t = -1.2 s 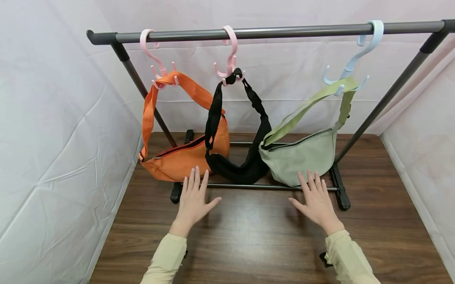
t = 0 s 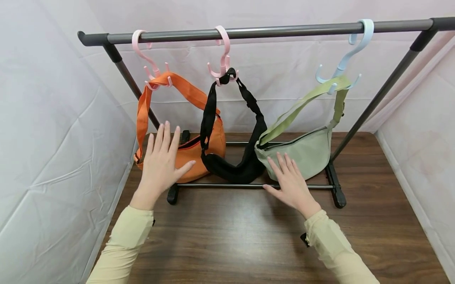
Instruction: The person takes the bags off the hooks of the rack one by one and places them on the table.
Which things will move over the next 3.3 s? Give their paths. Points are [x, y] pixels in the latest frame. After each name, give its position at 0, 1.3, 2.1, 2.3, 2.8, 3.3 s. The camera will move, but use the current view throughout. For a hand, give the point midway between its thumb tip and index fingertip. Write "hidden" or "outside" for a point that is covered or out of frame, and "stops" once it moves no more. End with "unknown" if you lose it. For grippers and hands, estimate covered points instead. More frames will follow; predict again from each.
left hand: [185, 144] [150, 55] [144, 46] stops
right hand: [260, 170] [250, 168] [242, 173] [238, 171] [224, 156] [202, 126]

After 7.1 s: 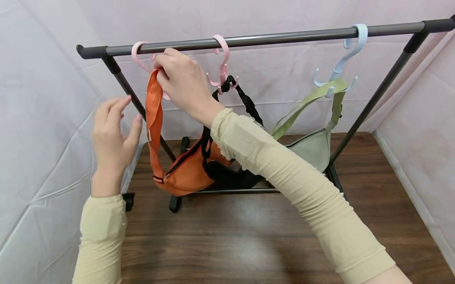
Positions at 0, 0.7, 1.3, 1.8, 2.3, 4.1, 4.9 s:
orange crossbody bag: [191, 172] [190, 172] [190, 174] [190, 174] [187, 176] [177, 194] [171, 194]
left hand: [135, 106] [158, 180] [165, 187] [166, 184] [159, 187] [138, 205] [128, 202]
right hand: [159, 74] [161, 73] [157, 76] [156, 78] [164, 83] [174, 135] [208, 167]

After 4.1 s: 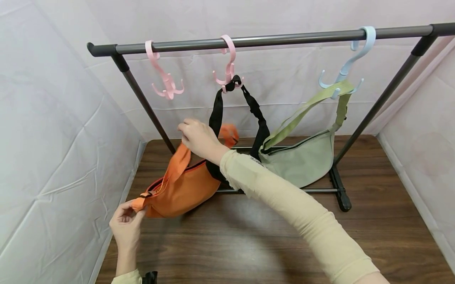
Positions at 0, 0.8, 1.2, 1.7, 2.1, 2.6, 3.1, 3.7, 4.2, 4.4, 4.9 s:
orange crossbody bag: [181, 192] [175, 192] [165, 197] [150, 200] [145, 204] [147, 204] [142, 210] [139, 224] [149, 229] [155, 225] [158, 220]
left hand: [142, 201] [132, 198] [121, 199] [104, 204] [94, 207] [91, 206] [83, 209] [76, 218] [93, 207] [101, 200] [113, 195]
right hand: [179, 134] [212, 166] [217, 188] [201, 192] [195, 182] [197, 180] [193, 186] [191, 202] [195, 211] [197, 209] [197, 208]

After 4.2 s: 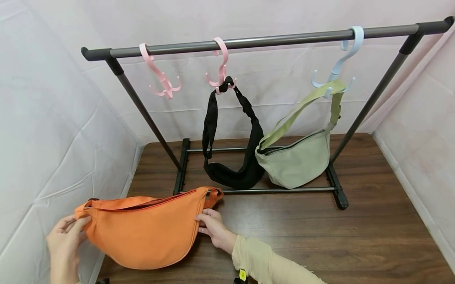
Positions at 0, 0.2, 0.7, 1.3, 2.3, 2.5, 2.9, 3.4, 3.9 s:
orange crossbody bag: [146, 232] [153, 227] [156, 222] [160, 222] [162, 223] stops
left hand: [90, 211] [99, 204] [110, 199] [116, 200] [120, 205] [120, 204] [123, 194] [151, 162] [189, 143]
right hand: [193, 212] [195, 211] [195, 209] [194, 209] [194, 209] [194, 210] [199, 210] [212, 193] [232, 172]

